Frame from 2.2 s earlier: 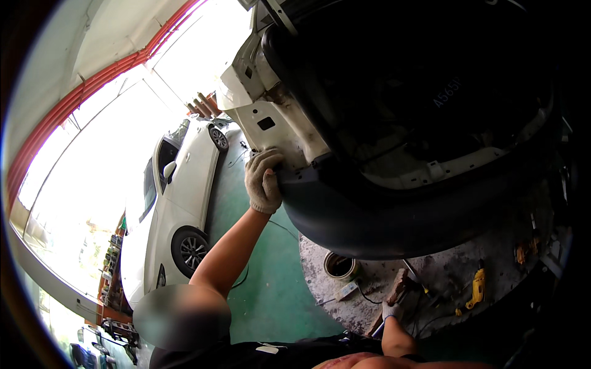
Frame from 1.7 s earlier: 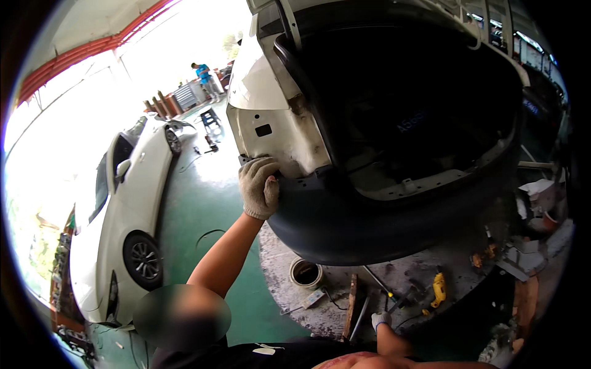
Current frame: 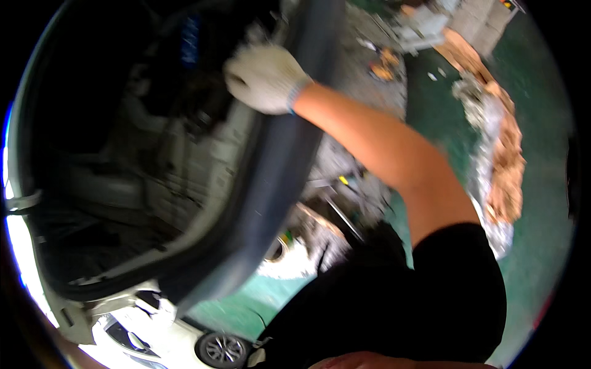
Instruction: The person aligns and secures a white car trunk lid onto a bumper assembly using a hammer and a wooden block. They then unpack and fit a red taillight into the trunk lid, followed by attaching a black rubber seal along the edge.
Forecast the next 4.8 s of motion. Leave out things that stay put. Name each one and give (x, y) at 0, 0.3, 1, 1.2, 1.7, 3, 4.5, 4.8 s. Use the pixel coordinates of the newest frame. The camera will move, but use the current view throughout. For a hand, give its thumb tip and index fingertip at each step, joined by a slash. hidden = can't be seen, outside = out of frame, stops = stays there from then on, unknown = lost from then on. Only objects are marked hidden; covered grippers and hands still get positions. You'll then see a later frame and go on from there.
white car trunk lid: hidden hidden hidden hidden hidden outside (164, 21) (172, 14)
right hand: (236, 87)/(244, 84) (251, 67)/(254, 66) unknown

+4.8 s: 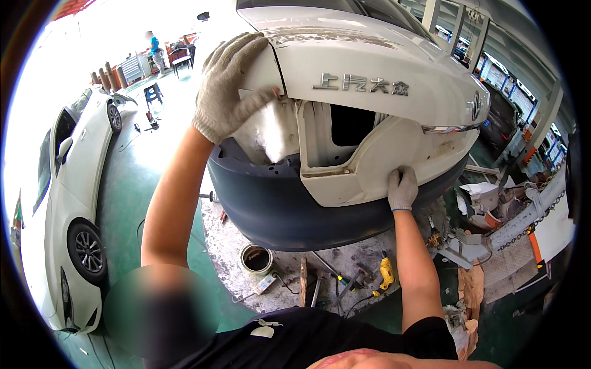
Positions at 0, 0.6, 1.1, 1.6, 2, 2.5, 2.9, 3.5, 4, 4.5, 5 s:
white car trunk lid: (392, 111) (394, 110) (390, 109) (388, 112) (389, 113) (396, 116) (402, 116) (424, 148) stops
plain brown cardboard box: hidden hidden hidden hidden hidden hidden hidden (459, 296) (459, 296) (423, 255) (403, 265)
left hand: (279, 94)/(263, 39) (305, 106)/(255, 44) (309, 106)/(255, 46) (306, 108)/(248, 50) (299, 108)/(241, 53) (295, 105)/(240, 53) (270, 102)/(233, 67) (277, 163)/(265, 147) (272, 163)/(261, 145) (288, 209)/(273, 191) (365, 297)/(371, 299)
right hand: (395, 170)/(399, 169) (396, 170)/(400, 170) (396, 172)/(399, 171) (394, 171)/(398, 172) (391, 172)/(394, 173) (391, 171)/(394, 171) (389, 172)/(392, 171) (339, 347)/(340, 347) outside (421, 286)/(438, 277) (405, 305)/(411, 305)

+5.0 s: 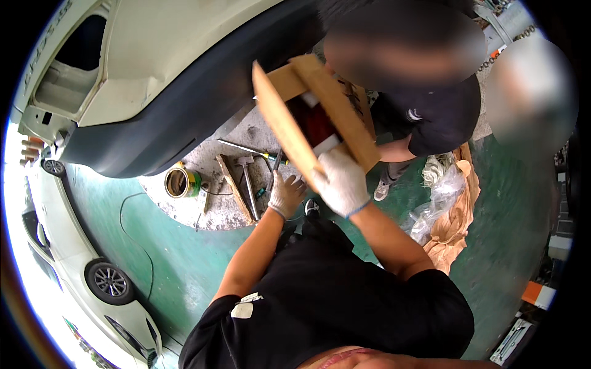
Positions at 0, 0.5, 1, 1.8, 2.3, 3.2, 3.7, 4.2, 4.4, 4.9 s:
plain brown cardboard box: (314, 115) (251, 197) (259, 193) (261, 192) (259, 195) (270, 215) (312, 232) (356, 249) (368, 253) (389, 260)
red outer taillight: (314, 123) (246, 206) (251, 204) hidden hidden (256, 220) (264, 257) (354, 320) (359, 329) (342, 287)
white foam packing cap: hidden hidden (238, 203) (248, 200) (247, 203) (236, 208) (255, 232) (360, 303) (356, 312) (366, 248)
clear plastic bag: hidden hidden hidden hidden hidden hidden (264, 259) (352, 321) (349, 332) (343, 285)
left hand: (284, 170)/(297, 169) (228, 211)/(248, 200) (208, 214)/(203, 203) (251, 214)/(235, 186) (249, 213)/(231, 188) (215, 217)/(216, 209) (251, 230)/(252, 223) unknown
right hand: (314, 171)/(324, 169) (281, 224)/(281, 220) (269, 213)/(267, 196) (263, 206)/(254, 186) (259, 207)/(251, 191) (260, 232)/(265, 209) (283, 269)/(287, 239) (370, 339)/(390, 318) (365, 343)/(382, 330) (374, 291)/(370, 273)

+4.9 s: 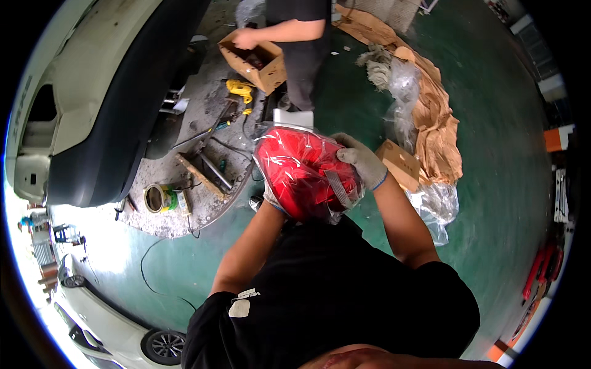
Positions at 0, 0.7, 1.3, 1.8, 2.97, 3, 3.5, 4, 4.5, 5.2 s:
red outer taillight: (305, 173) (232, 204) (187, 196) (198, 249) (215, 301) (215, 300) (189, 259) (176, 234) stops
clear plastic bag: (305, 171) (232, 196) (355, 176) hidden hidden hidden hidden hidden hidden hidden
car key bunch: hidden hidden hidden hidden (245, 107) (246, 106) (223, 107) (210, 107) hidden hidden
right hand: (338, 155)/(326, 145) (240, 174)/(244, 170) (376, 180)/(375, 179) (355, 192)/(358, 194) (237, 118)/(250, 111) (238, 117)/(250, 111) (225, 103)/(221, 103) (214, 105)/(211, 112) (303, 143)/(308, 149) (265, 133)/(273, 139)

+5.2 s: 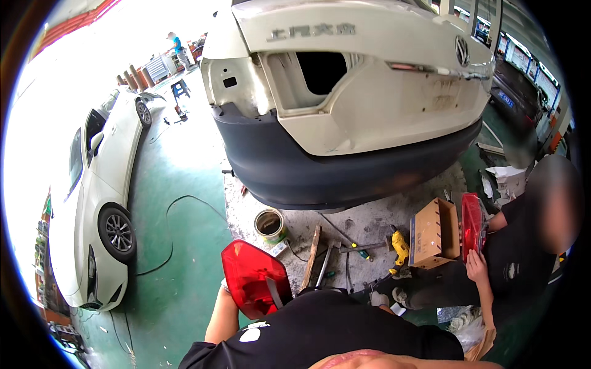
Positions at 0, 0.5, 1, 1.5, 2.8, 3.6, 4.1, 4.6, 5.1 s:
red outer taillight: (257, 280) (245, 286) (248, 292) (252, 297) (236, 180) (244, 100) (246, 93) (246, 88) (262, 84)
left hand: (243, 252)/(255, 248) (231, 267)/(241, 263) (229, 272)/(238, 268) (224, 270)/(233, 262) (200, 148)/(225, 141) (200, 91)/(215, 86) (212, 88)/(214, 87) (221, 89)/(210, 88) unknown
right hand: (375, 291)/(372, 298) (367, 287)/(368, 294) (359, 267)/(362, 275) (370, 259)/(372, 263) (269, 198)/(286, 179) (256, 110)/(295, 80) (263, 96)/(284, 78) (274, 80)/(293, 70) (279, 72)/(301, 63)

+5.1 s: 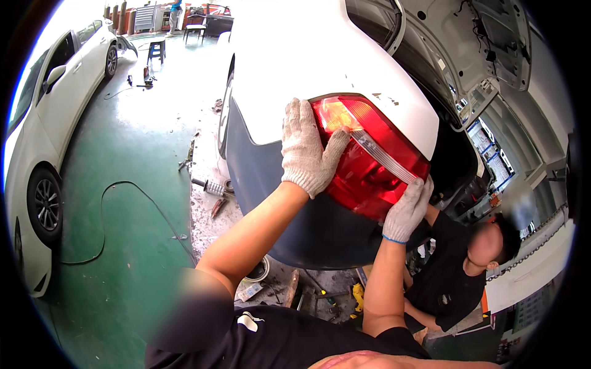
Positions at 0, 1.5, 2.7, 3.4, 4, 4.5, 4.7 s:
red outer taillight: (369, 157) (363, 151) (358, 156) (352, 154) (348, 156) (353, 157) (356, 156)
right hand: (420, 179)/(419, 165) (399, 185)/(431, 167) (385, 168)/(419, 146) (401, 159)/(408, 141) (419, 159)/(397, 145) (424, 158)/(401, 144) (428, 157)/(407, 142)

